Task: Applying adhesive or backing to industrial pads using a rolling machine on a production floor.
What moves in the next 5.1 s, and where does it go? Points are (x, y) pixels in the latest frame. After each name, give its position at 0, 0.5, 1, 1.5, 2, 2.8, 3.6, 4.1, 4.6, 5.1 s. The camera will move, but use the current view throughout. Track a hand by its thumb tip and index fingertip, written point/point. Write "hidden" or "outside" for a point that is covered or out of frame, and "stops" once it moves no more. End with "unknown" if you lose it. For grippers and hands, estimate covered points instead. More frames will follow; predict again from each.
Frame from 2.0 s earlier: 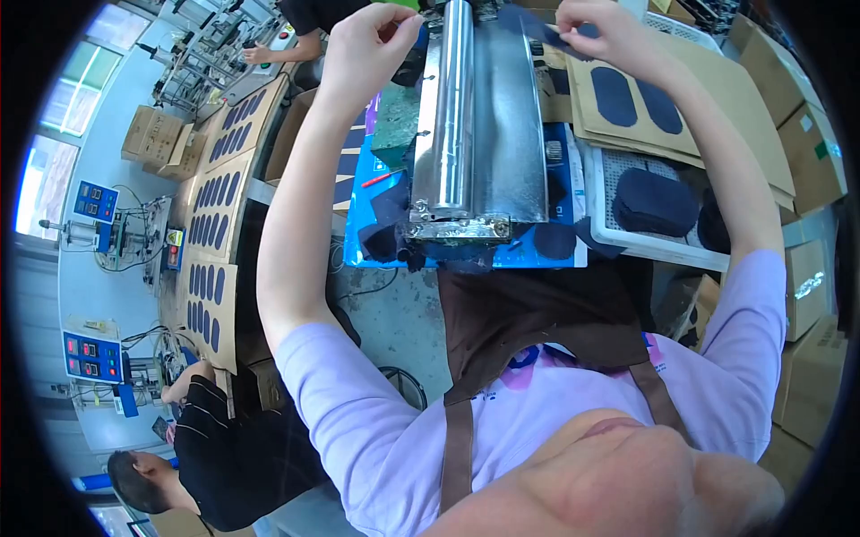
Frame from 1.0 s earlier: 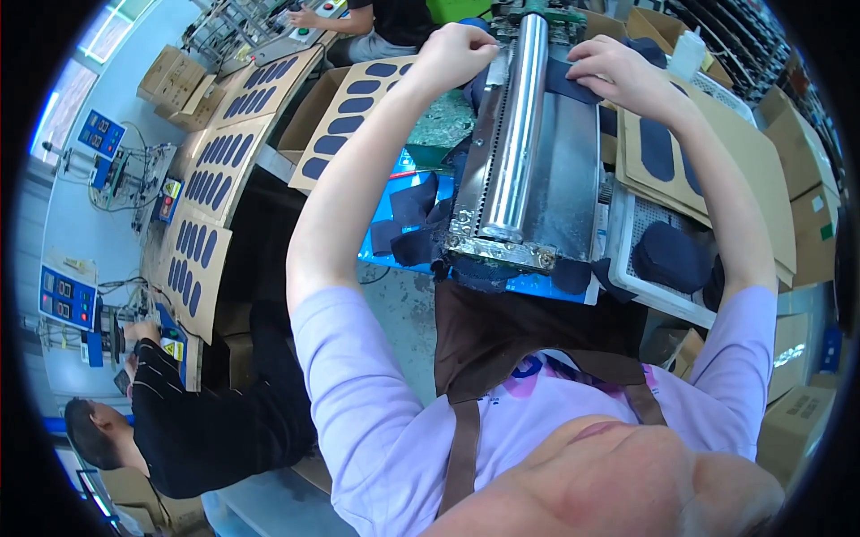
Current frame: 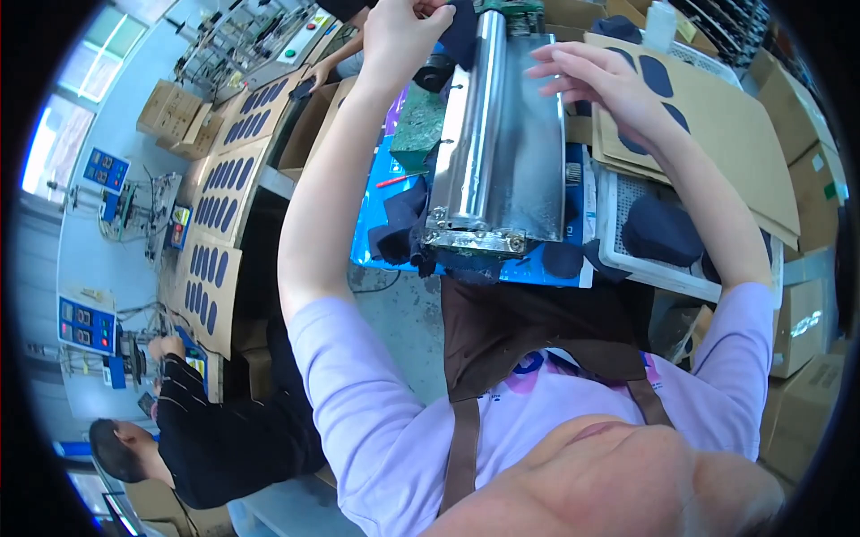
dark navy oval mesh pad: (460, 32) (641, 44) (680, 89) stops
dark navy oval mesh pad: (662, 228) (662, 228) (662, 228) (662, 228) (666, 216) (550, 76) (528, 74) (526, 58) (464, 53) (577, 38)
left hand: (452, 22)/(442, 18) (618, 95)/(634, 89) (551, 86)/(562, 80) (470, 95)/(475, 80) (415, 141)/(415, 133) (447, 95)/(451, 88) (469, 70)/(468, 74) (481, 70)/(481, 82) (456, 44)/(457, 47) (605, 118)/(617, 95)
right hand: (562, 56)/(537, 65) (669, 34)/(639, 37) (678, 90)/(684, 97) (692, 223)/(688, 201) (699, 216)/(698, 203) (576, 62)/(570, 67) (547, 73)/(548, 72) (541, 69)/(525, 61) (555, 55)/(541, 54) (620, 57)/(571, 50)

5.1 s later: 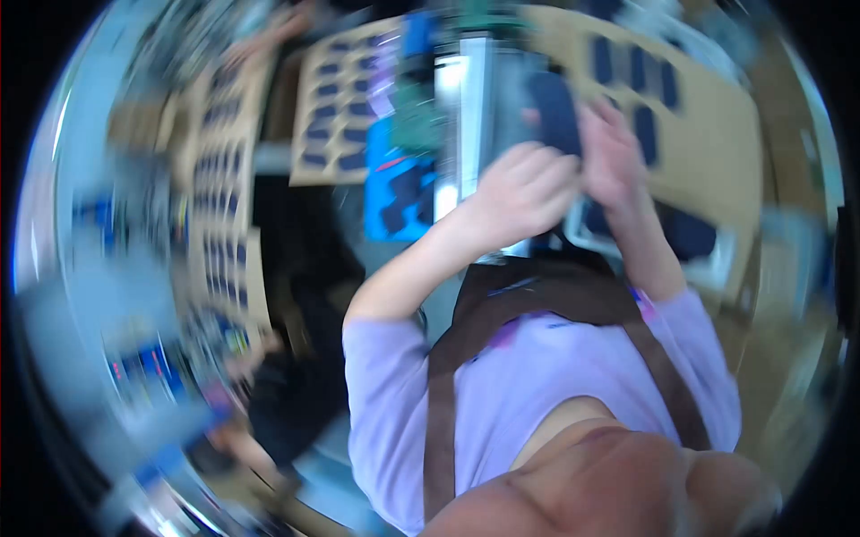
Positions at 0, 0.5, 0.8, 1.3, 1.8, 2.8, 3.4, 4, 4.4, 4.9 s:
dark navy oval mesh pad: (555, 114) (681, 154) stops
dark navy oval mesh pad: hidden (651, 217) (651, 217) (632, 211) (638, 181) (509, 95) (493, 96) (496, 81) (667, 81) (692, 93)
left hand: (565, 190)/(577, 180) (542, 203)/(551, 198) (535, 199)/(544, 190) (503, 181)/(510, 173) (475, 178)/(480, 170) (452, 111)/(454, 104) (454, 94)/(456, 96) (472, 106)/(476, 93) (563, 163)/(580, 154) (533, 151)/(556, 144)
right hand: (596, 103)/(551, 92) (699, 141)/(685, 131) (687, 132)/(678, 127) (634, 221)/(635, 206) (641, 189)/(642, 171) (528, 96)/(528, 88) (528, 99)/(527, 90) (528, 102)/(497, 105) (680, 77)/(650, 63) (697, 79)/(697, 81)

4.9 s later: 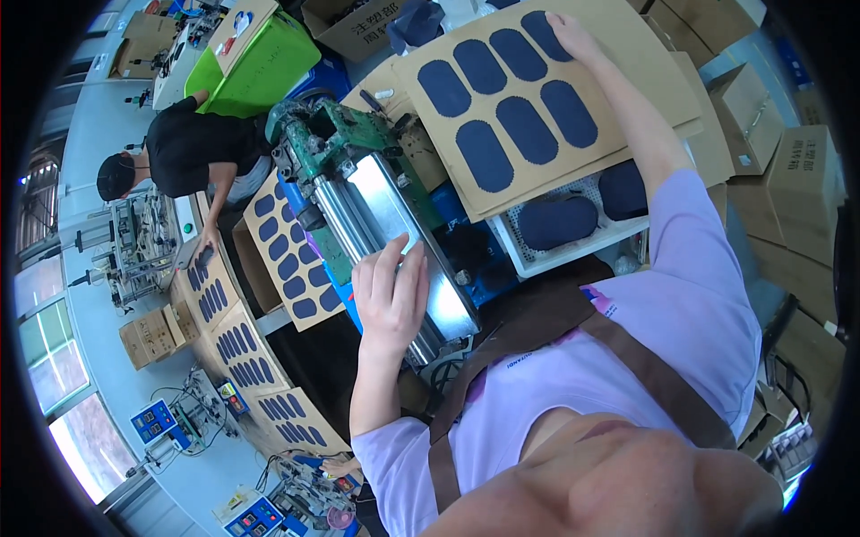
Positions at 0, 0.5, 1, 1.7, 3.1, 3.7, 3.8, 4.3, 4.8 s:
dark navy oval mesh pad: (558, 220) (558, 220) (559, 210) (404, 181) (340, 229) (430, 206) (471, 168) (605, 90) (603, 95)
left hand: (413, 260)/(421, 246) (403, 274)/(393, 255) (389, 282)/(385, 282) (361, 291)/(358, 288) (332, 235)/(334, 234) (445, 273)/(446, 266) (450, 282)/(449, 277) (432, 283)/(432, 275) (413, 281)/(413, 275)
right hand: (544, 16)/(547, 16) (587, 215)/(566, 192) (583, 192)/(575, 186) (410, 161)/(401, 151) (414, 206)/(402, 204) (442, 157)/(398, 180) (489, 123)/(443, 140) (605, 71)/(601, 73) (564, 206)/(561, 194)

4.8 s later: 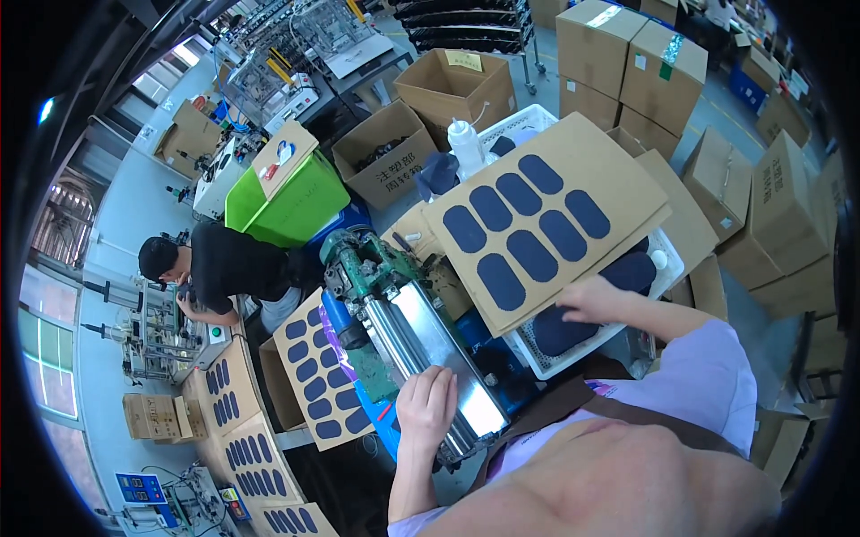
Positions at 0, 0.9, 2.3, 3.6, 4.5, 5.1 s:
dark navy oval mesh pad: (562, 328) (459, 290) (411, 323) (480, 268) hidden hidden
left hand: (450, 378)/(451, 372) (431, 378)/(427, 374) (391, 350)/(390, 345) (465, 378)/(464, 368) (441, 374)/(442, 362) (431, 382)/(432, 373)
right hand: (569, 314)/(565, 304) (487, 289)/(473, 270) (424, 317)/(417, 312) (501, 248)/(473, 248) (565, 207)/(564, 213) (579, 313)/(572, 305)

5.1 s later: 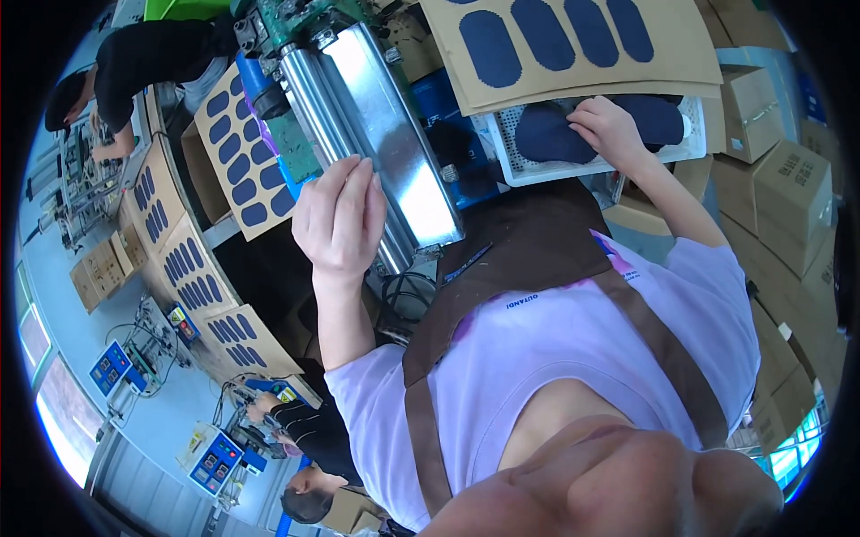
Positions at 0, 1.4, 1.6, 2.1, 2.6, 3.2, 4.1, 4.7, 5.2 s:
dark navy oval mesh pad: (554, 133) (389, 42) (364, 60) (375, 69) (360, 79) (293, 110) (273, 123) (272, 123) (266, 92)
left hand: (366, 175)/(367, 162) (305, 187)/(303, 178) (303, 178)/(302, 168) (311, 162)/(305, 149) (304, 114)/(301, 105) (272, 122)/(277, 121) (260, 134)/(263, 133) (255, 137)/(258, 136) (242, 111)/(245, 105)
right hand: (578, 126)/(573, 112) (366, 13)/(347, 12) (350, 34)/(334, 33) (384, 60)/(372, 60) (362, 73)/(352, 72) (399, 63)/(394, 61) (393, 77)/(389, 75) (431, 35)/(424, 32) (603, 23)/(593, 17)

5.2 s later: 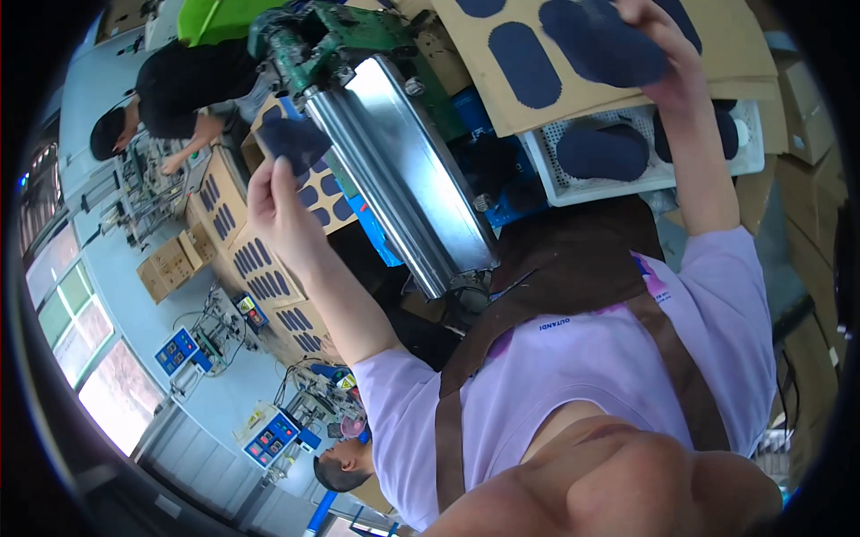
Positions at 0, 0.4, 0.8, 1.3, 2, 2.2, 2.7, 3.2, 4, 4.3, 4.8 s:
dark navy oval mesh pad: (294, 141) outside hidden hidden hidden hidden hidden hidden hidden hidden hidden
dark navy oval mesh pad: (605, 44) (710, 122) (757, 158) (756, 151) (718, 97) (563, 99) (361, 159) (448, 171) (423, 90) (415, 95) (391, 121)
left hand: (275, 163)/(277, 155) outside unknown
right hand: (633, 25)/(621, 18) (733, 114)/(730, 103) (767, 160)/(771, 155) (767, 158)/(767, 149) (748, 72)/(755, 66) (651, 22)/(638, 17) (387, 133)/(337, 143) (452, 133)/(426, 122) (442, 72)/(437, 62) (421, 85)/(413, 70) (392, 108)/(375, 100)

